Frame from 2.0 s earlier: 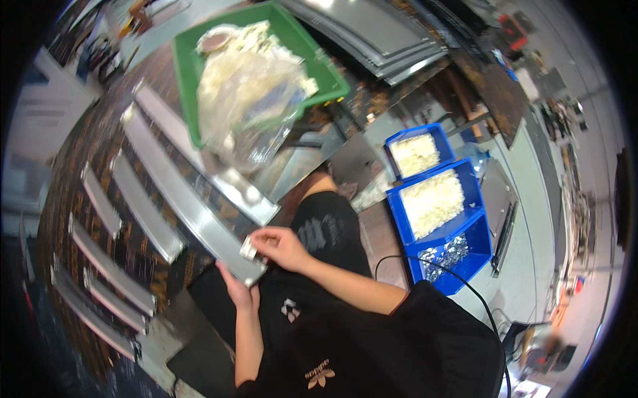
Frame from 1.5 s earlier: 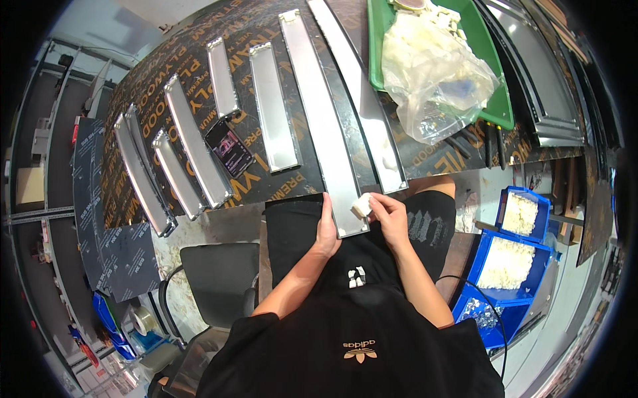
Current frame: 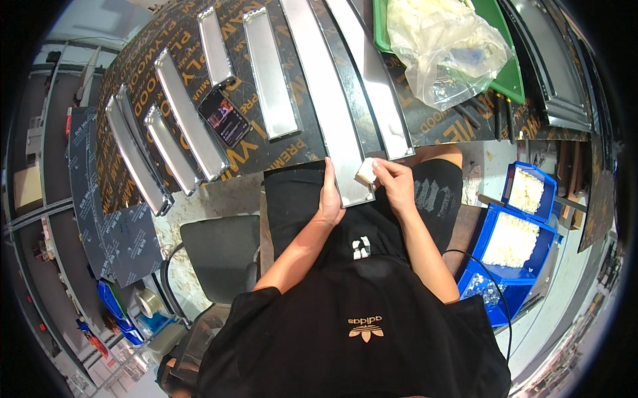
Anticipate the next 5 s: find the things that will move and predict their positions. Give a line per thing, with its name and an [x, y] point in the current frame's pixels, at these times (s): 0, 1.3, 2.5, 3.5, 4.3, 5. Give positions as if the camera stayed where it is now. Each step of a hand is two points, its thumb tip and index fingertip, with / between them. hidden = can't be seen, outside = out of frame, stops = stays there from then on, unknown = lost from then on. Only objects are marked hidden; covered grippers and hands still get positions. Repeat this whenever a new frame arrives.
long silver metal channel: [323, 80] [328, 94] [332, 99] [344, 136] [343, 152] [346, 158]
small white plastic block: [367, 171] [360, 179] [363, 185] [354, 202] [355, 198] [350, 201]
left hand: [323, 160]/[351, 156] [323, 156]/[354, 153] [323, 156]/[356, 154] [317, 168]/[359, 161] [306, 168]/[367, 152] [307, 165]/[361, 152]
right hand: [373, 164]/[368, 162] [365, 175]/[367, 166] [368, 182]/[368, 172] [362, 201]/[360, 190] [361, 202]/[356, 187] [356, 202]/[353, 191]

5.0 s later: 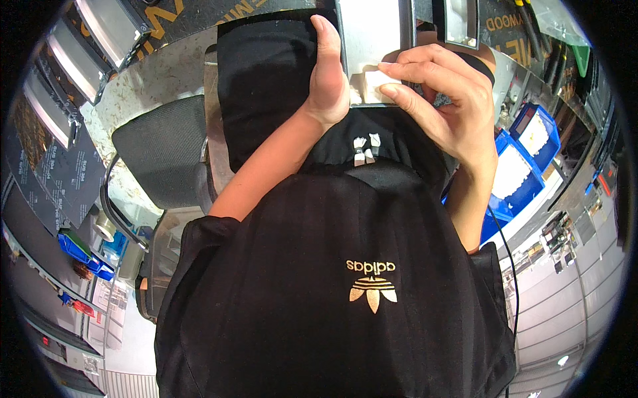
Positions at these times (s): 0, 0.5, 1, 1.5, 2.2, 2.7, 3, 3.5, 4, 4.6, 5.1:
long silver metal channel: [372, 15] [376, 20] [375, 21] [379, 22] outside outside outside outside outside outside [395, 8]
small white plastic block: [378, 87] [380, 92] [379, 87] [382, 88] [382, 87] [419, 94] [408, 72] [386, 40] [407, 70] [384, 95] [382, 110]
left hand: [299, 14]/[392, 14] [301, 10]/[406, 12] [298, 14]/[399, 12] [300, 15]/[398, 19] [298, 24]/[384, 49] [295, 24]/[376, 31] [302, 25]/[384, 32] [311, 22]/[383, 26] [319, 21]/[399, 35] [313, 26]/[396, 32] [335, 67]/[407, 52]
right hand: [389, 91]/[388, 70] [394, 98]/[394, 78] [391, 90]/[389, 70] [399, 86]/[393, 70] [396, 95]/[396, 69] [430, 108]/[434, 102] [425, 99]/[419, 87] [379, 65]/[395, 25] [429, 72]/[421, 43] [410, 104]/[397, 79] [408, 124]/[392, 101]

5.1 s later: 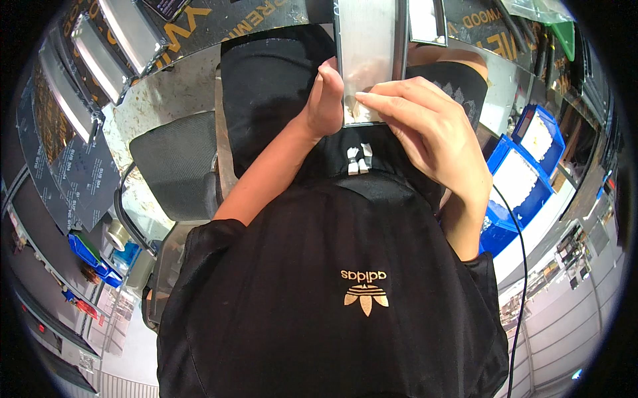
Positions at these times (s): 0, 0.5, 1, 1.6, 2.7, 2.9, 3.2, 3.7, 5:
long silver metal channel: [367, 16] [362, 26] [359, 31] [356, 31] [357, 29] [358, 30] [357, 27] [361, 22] outside
small white plastic block: [363, 107] [362, 105] [360, 104] [359, 102] [361, 92] [362, 91] [363, 88] [370, 90] [483, 96]
left hand: [314, 69]/[388, 58] [296, 60]/[386, 52] [293, 59]/[383, 50] [288, 59]/[379, 49] [292, 45]/[384, 46] [290, 45]/[379, 48] [285, 41]/[374, 35] [314, 46]/[382, 44] [321, 61]/[387, 71]
right hand: [390, 120]/[369, 97] [390, 111]/[364, 89] [391, 107]/[361, 88] [388, 106]/[359, 86] [380, 86]/[379, 64] [376, 89]/[375, 74] [381, 84]/[380, 64] [385, 94]/[385, 75] [475, 112]/[465, 73]

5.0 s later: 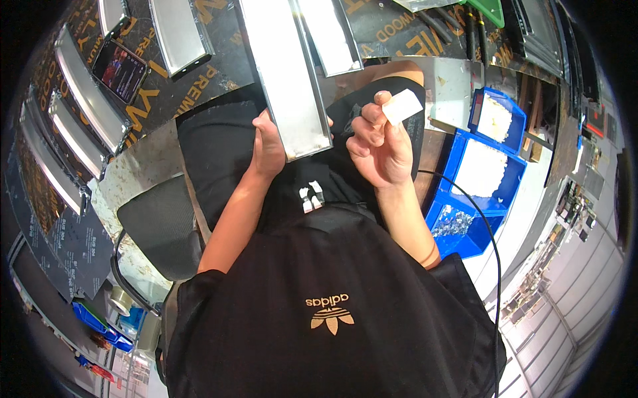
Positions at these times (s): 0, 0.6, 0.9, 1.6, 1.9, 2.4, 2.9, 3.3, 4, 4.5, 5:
small white plastic block: [402, 106] [381, 104] [339, 115] [339, 113] [346, 109] [391, 128] [403, 146] [375, 137] [364, 115] [336, 114] [321, 133]
left hand: [247, 124]/[319, 109] [255, 123]/[316, 107] [251, 120]/[309, 103] [251, 122]/[308, 104] [254, 120]/[307, 100] [253, 124]/[315, 110] [251, 122]/[318, 108] [249, 124]/[312, 106] [249, 124]/[308, 103] [257, 120]/[306, 100] [248, 120]/[306, 107]
right hand: [398, 124]/[379, 91] [385, 128]/[364, 104] [340, 138]/[340, 113] [337, 135]/[339, 115] [349, 130]/[344, 110] [401, 117]/[360, 123] [414, 136]/[368, 141] [383, 144]/[338, 132] [375, 117]/[336, 127] [342, 130]/[333, 111] [327, 138]/[337, 113]

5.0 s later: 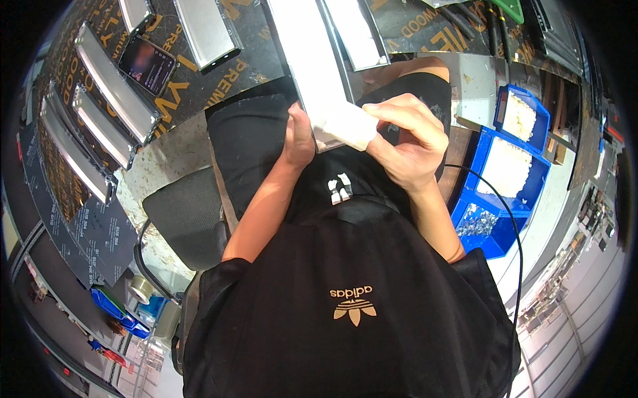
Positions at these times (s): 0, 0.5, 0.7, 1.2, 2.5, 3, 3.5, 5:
long silver metal channel: [302, 33] [293, 6] outside outside [271, 8] [280, 11] [280, 12] [278, 17]
small white plastic block: [351, 125] [372, 132] [368, 121] [353, 95] [405, 88] [401, 87] [396, 92] [342, 96]
left hand: [279, 113]/[334, 101] [286, 113]/[334, 103] [287, 107]/[328, 99] [303, 93]/[329, 86] [308, 96]/[331, 80] [299, 91]/[333, 83] [295, 89]/[335, 83] [293, 98]/[320, 87]
right hand: [356, 130]/[365, 106] [376, 142]/[372, 129] [373, 129]/[377, 126] [359, 96]/[351, 77] [410, 88]/[387, 67] [412, 88]/[386, 69] [413, 91]/[390, 72] [346, 103]/[350, 88]

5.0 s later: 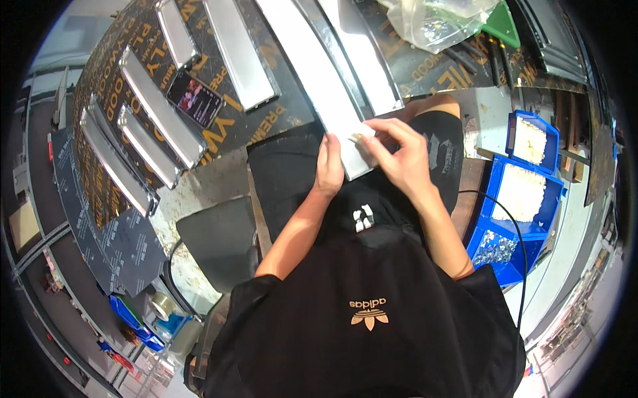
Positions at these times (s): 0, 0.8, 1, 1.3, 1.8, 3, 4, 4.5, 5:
long silver metal channel: [308, 62] [286, 23] [283, 10] [283, 11] [290, 21] stops
small white plastic block: [363, 133] [338, 137] [331, 120] [328, 122] [327, 115] stops
clear plastic bag of white parts: [437, 18] [437, 18] [437, 18] [437, 18] [437, 18] [437, 18] [437, 18] outside outside
left hand: [323, 134]/[346, 124] [324, 116]/[323, 123] [320, 94]/[310, 103] [316, 97]/[290, 78] [379, 189]/[359, 185] [363, 135]/[358, 130] [362, 140]/[352, 134] [367, 140]/[354, 135] [366, 141]/[357, 131]
right hand: [367, 139]/[370, 125] [343, 132]/[344, 120] [338, 118]/[339, 107] [342, 122]/[341, 110] [345, 124]/[356, 135] [342, 143]/[361, 141] [394, 147]/[386, 133] outside outside

